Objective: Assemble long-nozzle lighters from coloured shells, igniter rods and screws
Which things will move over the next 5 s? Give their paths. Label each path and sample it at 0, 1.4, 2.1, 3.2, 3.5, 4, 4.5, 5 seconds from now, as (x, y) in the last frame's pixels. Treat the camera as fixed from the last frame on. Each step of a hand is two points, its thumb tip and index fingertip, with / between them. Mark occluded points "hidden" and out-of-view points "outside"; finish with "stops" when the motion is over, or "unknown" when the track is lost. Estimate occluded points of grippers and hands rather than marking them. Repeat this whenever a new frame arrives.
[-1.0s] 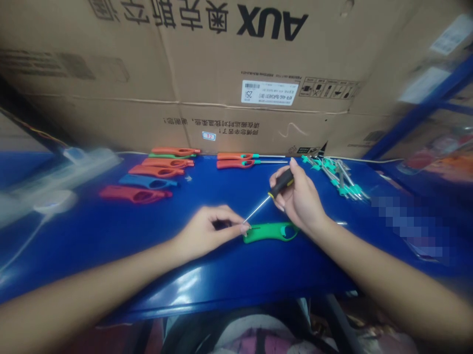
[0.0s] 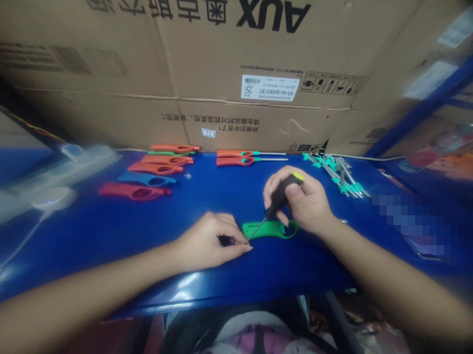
black and yellow screwdriver: (275, 206) (272, 199) (274, 196) (280, 186) (274, 189) (276, 188) (281, 186) (276, 190)
green long-nozzle lighter: (276, 229) (274, 229) (274, 224) (277, 213) stops
left hand: (250, 249)/(251, 251) (247, 243)/(257, 222) (251, 237)/(258, 220) (260, 226)/(265, 211) stops
right hand: (286, 184)/(273, 192) (264, 209)/(265, 177) (260, 209)/(255, 178) (267, 195)/(264, 171) (281, 185)/(261, 172) (275, 184)/(266, 161) (269, 191)/(267, 169) (281, 185)/(269, 164)

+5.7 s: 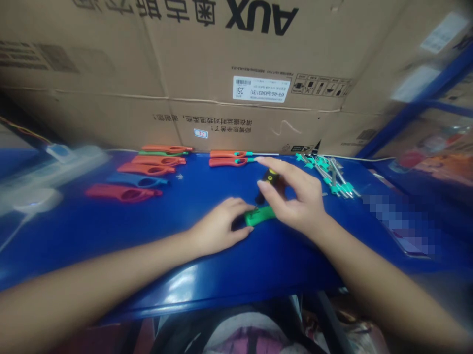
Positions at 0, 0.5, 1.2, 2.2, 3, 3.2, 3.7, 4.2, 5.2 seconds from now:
right hand: (264, 185)/(256, 163) (266, 185)/(251, 160) (264, 188)/(256, 172) (265, 187)/(249, 171) (262, 191)/(248, 170) (264, 189)/(251, 166) (270, 187)/(246, 171) (261, 195)/(243, 178) (262, 196)/(252, 183)

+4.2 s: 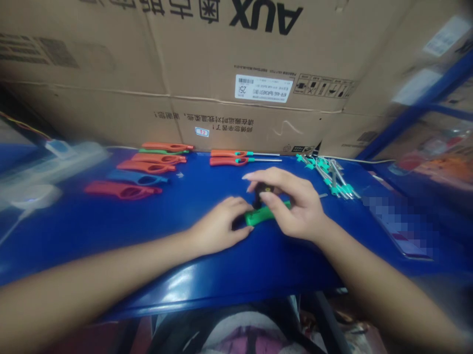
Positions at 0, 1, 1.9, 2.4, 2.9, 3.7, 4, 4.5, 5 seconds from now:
black and yellow screwdriver: (259, 194) (266, 202) (261, 194) (258, 193) (257, 196) (259, 195) (260, 195) (258, 195) (264, 193)
right hand: (263, 195)/(245, 178) (263, 196)/(254, 182) (256, 198)/(245, 184) (265, 190)/(248, 171) (264, 194)/(247, 174) (269, 193)/(246, 179) (266, 191)/(248, 171) (268, 194)/(245, 177) (260, 195)/(252, 184)

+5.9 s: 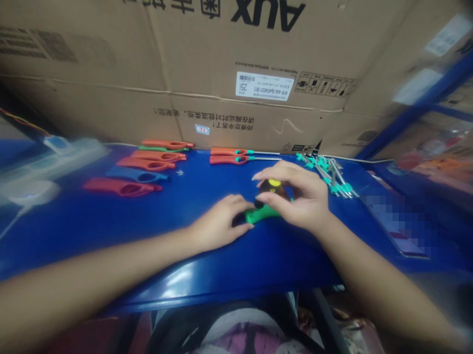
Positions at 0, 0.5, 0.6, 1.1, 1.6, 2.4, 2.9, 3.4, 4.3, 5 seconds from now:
black and yellow screwdriver: (265, 191) hidden hidden (318, 147) (307, 162) (307, 167) (306, 172) stops
green long-nozzle lighter: (268, 211) (268, 211) (269, 210) (242, 174) (237, 167) (241, 167) (237, 166) stops
red lighter shell half: (123, 186) (123, 186) (123, 186) (123, 186) (123, 186) (123, 186) (123, 186) (136, 187) (202, 207) (222, 213)
left hand: (252, 226)/(257, 214) (252, 226)/(255, 215) (251, 225)/(255, 212) (218, 181)/(224, 174) (213, 173)/(218, 167) (222, 181)/(226, 175) (217, 189)/(211, 193) (163, 163)/(155, 164) (200, 216)/(200, 214) (227, 219)/(241, 204)
right hand: (259, 196)/(253, 183) (257, 198)/(267, 185) (260, 194)/(272, 184) (298, 148)/(300, 146) (300, 170)/(295, 165) (296, 182)/(292, 173) (268, 186)/(273, 193) (258, 198)/(268, 206) (248, 209)/(250, 208) (244, 220)/(242, 218)

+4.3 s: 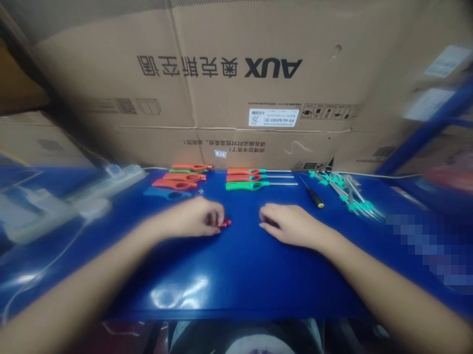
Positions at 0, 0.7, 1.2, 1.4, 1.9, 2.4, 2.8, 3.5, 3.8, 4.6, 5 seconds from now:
red lighter shell half: (221, 222) (239, 228) (246, 214) (247, 211) (247, 216) (245, 219) (249, 218) (250, 217) (251, 218) (251, 217) (247, 211)
red lighter shell half: hidden hidden (247, 220) (251, 220) (258, 229) (252, 252) (253, 243) (251, 236) (250, 237) (251, 236) (254, 235)
left hand: (219, 231)/(219, 229) (243, 234)/(256, 220) (238, 223)/(242, 201) (239, 224)/(241, 200) (240, 223)/(242, 215) (244, 230)/(246, 216) (237, 242)/(251, 225) (233, 229)/(246, 227) (241, 244)/(248, 228) (242, 244)/(246, 235) (243, 244)/(245, 233)
right hand: (263, 226)/(264, 224) (259, 236)/(257, 235) (267, 224)/(269, 222) (270, 211)/(273, 212) (278, 217)/(285, 223) (270, 237)/(270, 227) (271, 230)/(271, 230) (268, 231)/(269, 231) (269, 230)/(268, 230) (267, 230)/(270, 228) (280, 203)/(286, 208)

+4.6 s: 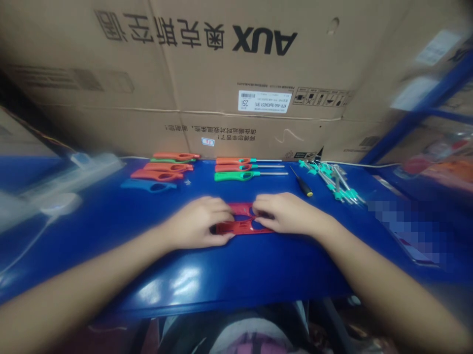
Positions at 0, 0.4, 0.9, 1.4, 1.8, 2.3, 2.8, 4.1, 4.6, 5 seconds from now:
red lighter shell half: (241, 227) (244, 226) (242, 226) (238, 222) (228, 219) (227, 219) (235, 219) stops
igniter rod with white wire: hidden hidden hidden (342, 165) (304, 160) (265, 197) (261, 214) (256, 215) (257, 220) (258, 221)
left hand: (232, 235)/(236, 226) (233, 235)/(235, 225) (232, 234)/(234, 223) (226, 230)/(229, 223) (214, 227)/(218, 224) (227, 226)/(230, 203) (224, 221)/(237, 204) (232, 210)/(230, 211) (223, 215)/(229, 211) (222, 220)/(229, 214)
right hand: (257, 220)/(260, 218) (270, 193)/(276, 198) (337, 179)/(343, 178) (341, 166)/(342, 168) (307, 163)/(310, 171) (266, 201)/(270, 201) (255, 220)/(264, 215) (260, 218)/(258, 218) (262, 221)/(256, 222) (263, 223)/(259, 224)

